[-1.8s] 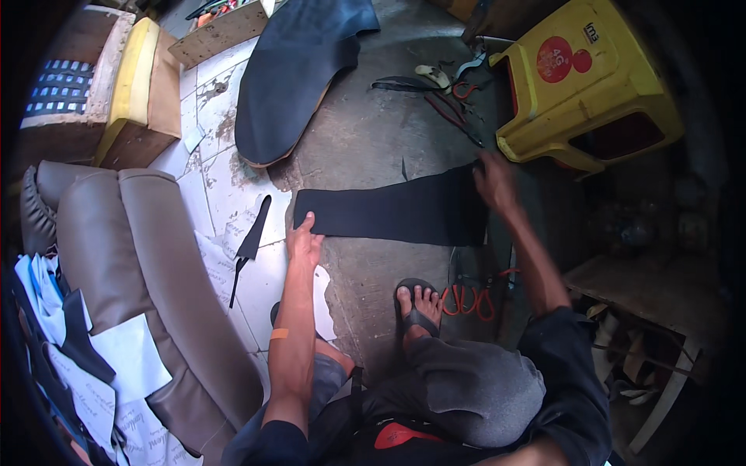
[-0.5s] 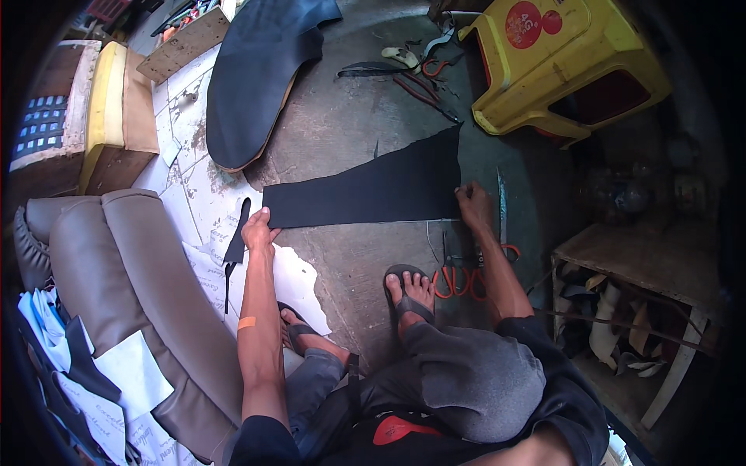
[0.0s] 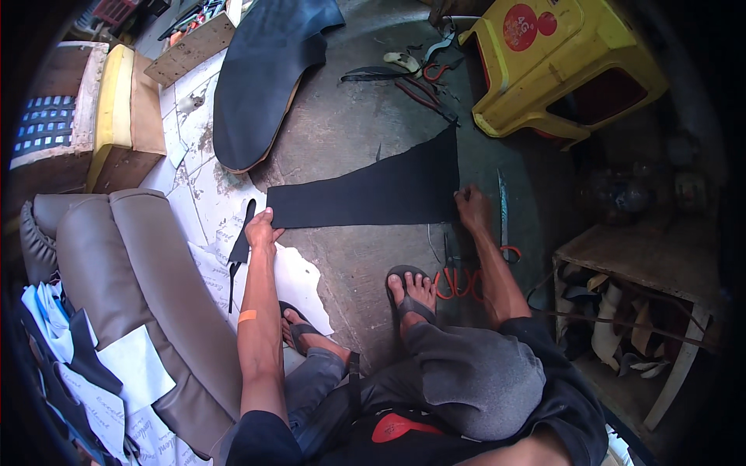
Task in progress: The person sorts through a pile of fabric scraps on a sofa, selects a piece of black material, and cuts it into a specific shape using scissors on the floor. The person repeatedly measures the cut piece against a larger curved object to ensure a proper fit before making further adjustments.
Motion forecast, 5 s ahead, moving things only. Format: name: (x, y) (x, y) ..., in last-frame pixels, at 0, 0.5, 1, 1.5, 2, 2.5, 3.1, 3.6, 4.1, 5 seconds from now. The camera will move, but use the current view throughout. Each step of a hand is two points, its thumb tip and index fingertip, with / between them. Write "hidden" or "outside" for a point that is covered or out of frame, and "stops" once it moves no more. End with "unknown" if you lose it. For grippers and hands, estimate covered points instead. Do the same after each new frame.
large orange-handled scissors: (480, 270) (480, 270) (480, 270) (480, 270) (480, 270) (512, 241) (491, 235) (471, 233) (460, 234) (451, 234)
small orange-handled scissors: (450, 275) (450, 275) (452, 270) (549, 229) (556, 219) stops
left hand: (269, 207)/(271, 209) (255, 210)/(250, 212) (404, 241)/(405, 237) (408, 231)/(413, 231) (422, 215)/(420, 221) (425, 222)/(425, 221) (420, 227)/(423, 225) (432, 219)/(434, 222) (436, 217)/(427, 223) (438, 232)/(426, 240)
right hand: (457, 191)/(464, 193) (455, 245)/(462, 243) (445, 289)/(459, 278) (533, 242)/(546, 232) (511, 277)/(521, 256) (518, 265)/(523, 248) (490, 262)/(496, 246) (468, 254)/(474, 255) (459, 251)/(467, 260) (455, 249)/(459, 262)

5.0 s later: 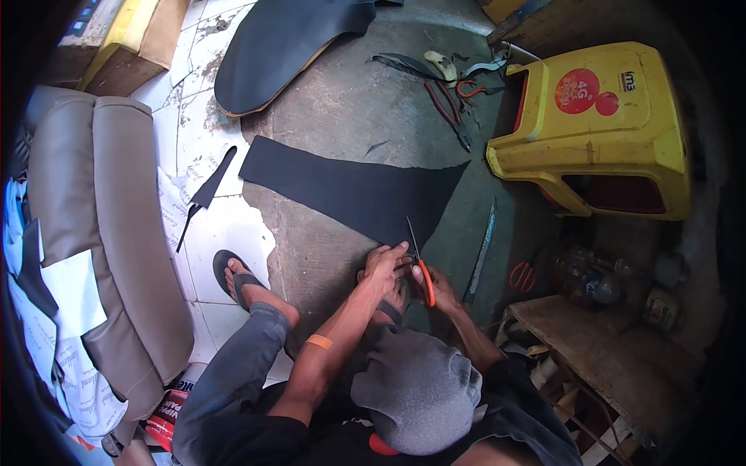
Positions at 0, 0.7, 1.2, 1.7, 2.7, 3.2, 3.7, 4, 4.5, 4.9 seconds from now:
long black fabric panel: (353, 196) (349, 199) (347, 200) (345, 203) (335, 203) (334, 206) (330, 206) (331, 210) (392, 184) (332, 169)
large orange-handled scissors: (420, 263) (415, 259) (416, 248) (412, 236) (404, 224) (395, 217) (456, 243) (487, 246) stops
left hand: (405, 243)/(390, 245) (403, 250)/(395, 251) (402, 254)/(401, 256) (403, 258)/(399, 261) (402, 267)/(399, 269) (402, 273)/(401, 275) (386, 276)/(391, 274) (378, 271)/(377, 269) (357, 240)/(359, 228) (334, 220)/(336, 216)
right hand: (415, 268)/(415, 280) (413, 263)/(414, 272) (412, 252)/(416, 265) (412, 243)/(417, 254) (403, 231)/(418, 240) (396, 224)/(412, 230) (457, 252)/(463, 236) (403, 253)/(379, 233) (418, 134)/(411, 129) (344, 107)/(352, 90)

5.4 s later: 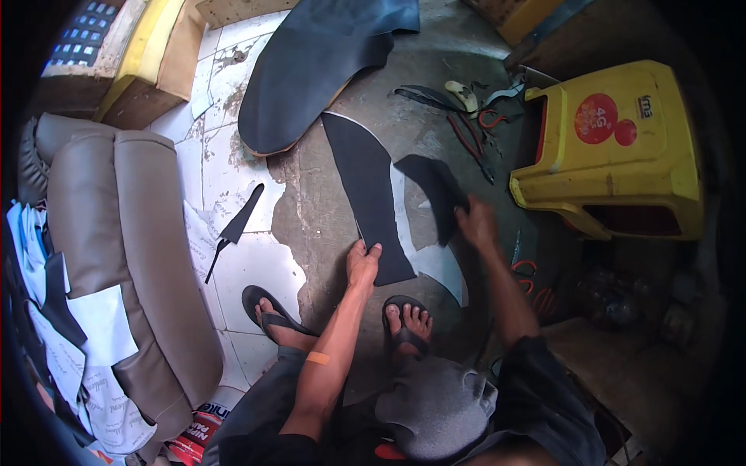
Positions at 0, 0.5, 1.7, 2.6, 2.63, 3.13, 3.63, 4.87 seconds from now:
long black fabric panel: (368, 198) (372, 202) (375, 204) (377, 206) (377, 206) (376, 212) (384, 216) (387, 221)
large orange-handled scissors: (520, 277) (508, 276) (438, 304) (437, 301) (437, 300) (433, 294) (436, 301) (431, 295)
left hand: (379, 246)/(378, 242) (405, 269)/(401, 264) (412, 273)/(401, 269) (411, 274)/(410, 270) (411, 274)/(410, 270) (413, 282)/(412, 278) (398, 255)/(403, 257) (411, 272)/(414, 270)
right hand: (455, 212)/(466, 196) (515, 286)/(522, 270) (433, 313)/(443, 320) (428, 309)/(440, 317) (428, 309)/(440, 316) (424, 300)/(435, 310) (430, 303)/(429, 311) (425, 290)/(424, 301)

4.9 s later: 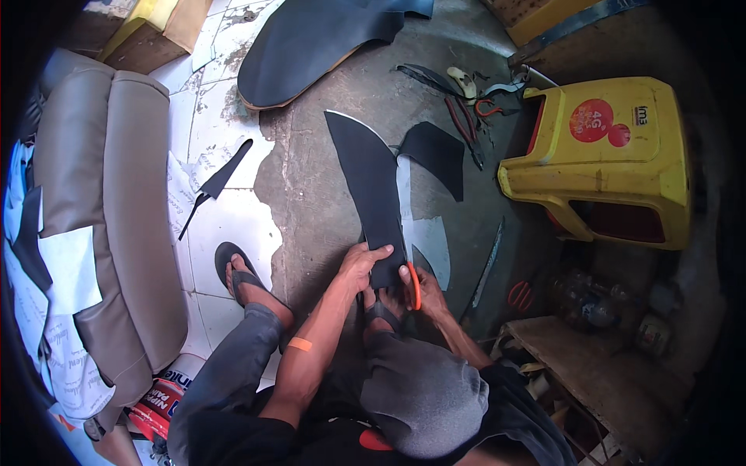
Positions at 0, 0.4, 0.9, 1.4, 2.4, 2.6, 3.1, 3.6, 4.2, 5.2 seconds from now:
long black fabric panel: (373, 192) (372, 192) (371, 196) (373, 200) (373, 203) (374, 205) (372, 203) (372, 205) (371, 205) (367, 209)
large orange-handled scissors: (411, 268) (411, 267) (407, 264) (406, 258) (405, 251) (407, 243) (405, 234) (403, 226) (401, 217) (404, 209)
left hand: (391, 247)/(394, 246) (377, 222)/(391, 229) (389, 227)/(387, 226) (391, 233)/(389, 233) (389, 241)/(388, 239) (389, 241)/(389, 240) (387, 244)/(387, 240) (385, 248)/(384, 242) (380, 251)/(381, 245) (367, 255)/(368, 246)
right hand: (404, 266)/(402, 278) (408, 266)/(403, 285) (400, 262)/(397, 281) (399, 259)/(395, 276) (395, 250)/(394, 264) (397, 241)/(395, 256) (398, 234)/(399, 253) (396, 225)/(399, 244) (398, 217)/(400, 232) (402, 210)/(409, 227)

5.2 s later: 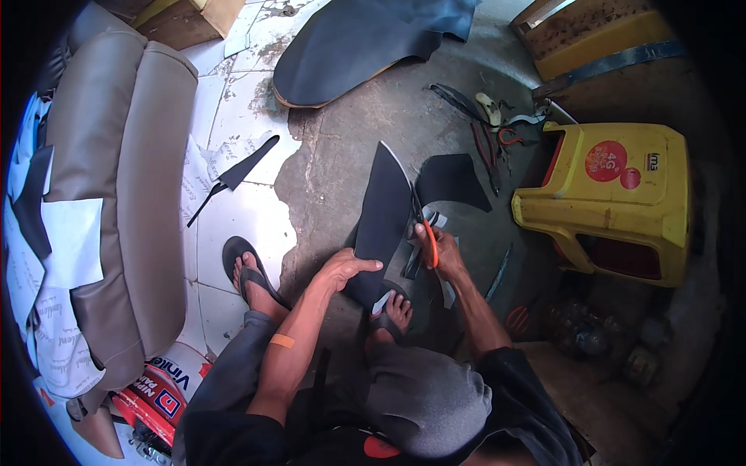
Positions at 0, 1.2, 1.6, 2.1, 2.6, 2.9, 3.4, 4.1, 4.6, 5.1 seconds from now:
long black fabric panel: (382, 221) (345, 215) (387, 214) (412, 230) (412, 234) (396, 225) (351, 151) (366, 125) (366, 92) (368, 88)
large orange-handled scissors: (424, 226) (506, 256) stops
black fabric offcut: (451, 181) (518, 141) (522, 60) stops
light grey fabric offcut: (443, 239) (469, 178) (533, 70) stops
left hand: (379, 266)/(378, 257) (346, 259)/(344, 254) (395, 254)/(399, 240) (332, 218)/(338, 212) (386, 187)/(375, 179) (359, 184)/(360, 177) (281, 126)/(279, 122) (284, 115)/(279, 114) (277, 117)/(273, 116) (271, 126)/(270, 126)
right hand: (417, 226)/(421, 243) (506, 169)/(501, 157) (421, 245)/(394, 220) (440, 247)/(437, 240) (431, 251)/(433, 245) (429, 246)/(432, 242) (402, 164)/(409, 157) (422, 126)/(427, 118) (421, 64)/(425, 59) (424, 73)/(430, 72)

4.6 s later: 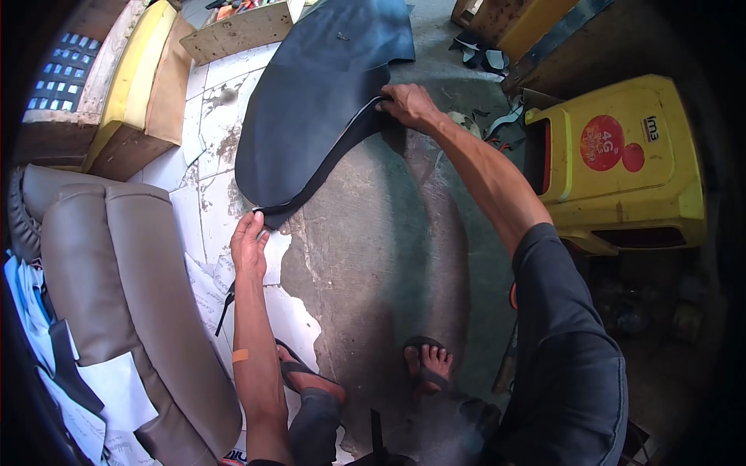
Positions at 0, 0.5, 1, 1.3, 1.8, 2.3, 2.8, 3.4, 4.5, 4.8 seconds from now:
long black fabric panel: (336, 157) (336, 153) (364, 279) (370, 277) (369, 277) (375, 278) (374, 281) (376, 281) stops
large orange-handled scissors: (514, 296) (514, 296) (514, 296) (514, 296) (533, 267) (533, 282) (473, 346) (476, 343) (469, 334) (472, 329)
left hand: (259, 214)/(256, 212) (257, 226)/(257, 224) (278, 269)/(264, 257) (433, 297)/(437, 306) (435, 294)/(418, 298) (442, 298)/(428, 300) (440, 302)/(433, 301) (443, 307)/(430, 308) (441, 320)/(430, 322) (438, 320)/(433, 319)
right hand: (380, 106)/(382, 97) (387, 115)/(393, 109) (424, 276)/(429, 275) (422, 273)/(426, 271) (509, 268)/(524, 253) (523, 294)/(535, 276) (459, 354)/(469, 350) (458, 349)/(471, 352) (455, 338)/(468, 340) (458, 332)/(472, 333)

